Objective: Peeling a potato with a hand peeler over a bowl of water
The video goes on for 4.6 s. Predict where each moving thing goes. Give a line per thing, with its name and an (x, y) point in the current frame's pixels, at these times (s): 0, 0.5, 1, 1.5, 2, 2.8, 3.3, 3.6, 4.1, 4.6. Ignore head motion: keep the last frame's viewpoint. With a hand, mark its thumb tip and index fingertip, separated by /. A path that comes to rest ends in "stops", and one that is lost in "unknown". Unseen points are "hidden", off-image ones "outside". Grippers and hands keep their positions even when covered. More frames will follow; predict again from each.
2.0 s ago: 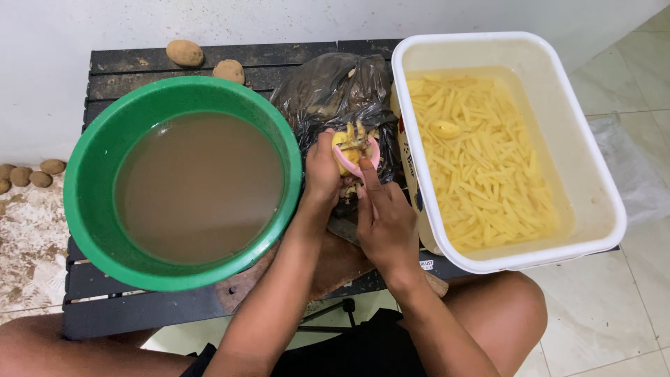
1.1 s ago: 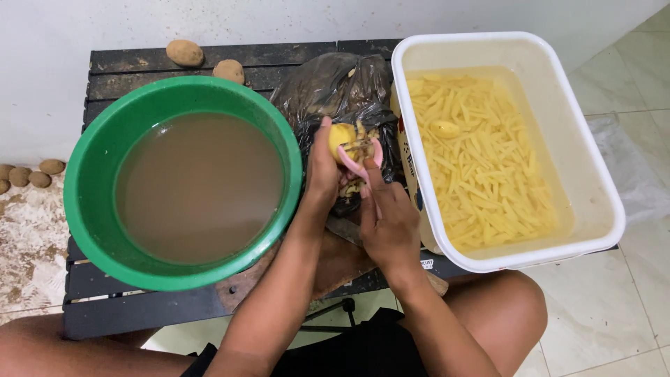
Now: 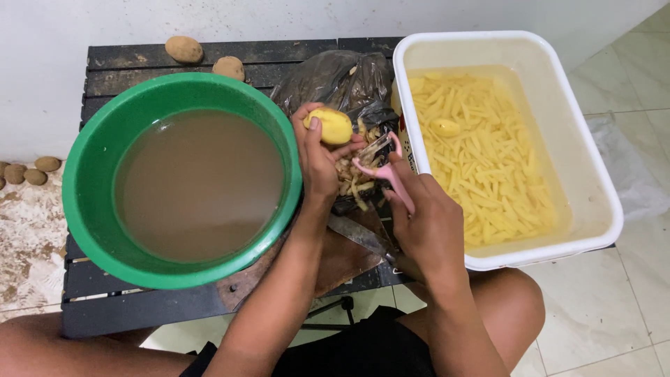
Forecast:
partly peeled yellow potato: (330, 126) (338, 129) (338, 129) (329, 125) (337, 131) (333, 130) (333, 130) (306, 129) (300, 129) (299, 128)
pink Y-shaped peeler: (386, 172) (390, 165) (388, 168) (386, 170) (386, 169) (379, 173) (409, 158) (381, 169) (366, 169) (370, 145)
left hand: (311, 119)/(316, 104) (355, 148)/(332, 111) (355, 132)/(331, 109) (342, 124)/(318, 107) (358, 141)/(329, 111) (358, 133)/(324, 114) (347, 142)/(325, 111) (323, 134)/(288, 112) (310, 137)/(282, 115) (308, 136)/(283, 113)
right hand: (387, 193)/(391, 156) (391, 186)/(396, 150) (391, 188)/(392, 155) (388, 190)/(391, 155) (388, 189)/(391, 157) (384, 192)/(380, 159) (402, 174)/(422, 137) (364, 183)/(400, 151) (368, 197)/(385, 155) (368, 182)/(388, 141)

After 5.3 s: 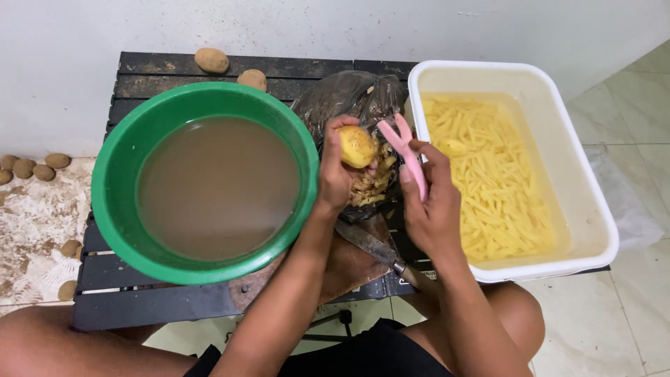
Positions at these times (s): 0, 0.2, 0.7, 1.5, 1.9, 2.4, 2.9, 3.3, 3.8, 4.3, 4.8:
partly peeled yellow potato: (355, 147) (358, 149) (363, 154) (362, 154) (358, 153) (346, 150) (355, 146) (350, 143) (351, 142) (369, 158) (369, 160)
pink Y-shaped peeler: (404, 149) (403, 156) (393, 168) (376, 174) (374, 175) (368, 183) (391, 176) (379, 178) (396, 178) (402, 170) (388, 178)
left hand: (330, 135)/(354, 123) (334, 145)/(355, 125) (343, 135)/(369, 134) (344, 137)/(368, 137) (339, 137)/(362, 138) (327, 135)/(349, 133) (338, 130)/(347, 129) (331, 128)/(352, 128) (342, 129)/(344, 111) (363, 143)/(387, 135) (354, 142)/(383, 144)
right hand: (406, 170)/(413, 146) (401, 175)/(411, 149) (395, 182)/(397, 160) (376, 193)/(377, 173) (372, 195)/(374, 183) (366, 205)/(369, 196) (388, 200)/(394, 171) (378, 197)/(380, 176) (395, 199)/(406, 170) (403, 190)/(405, 158) (395, 200)/(391, 166)

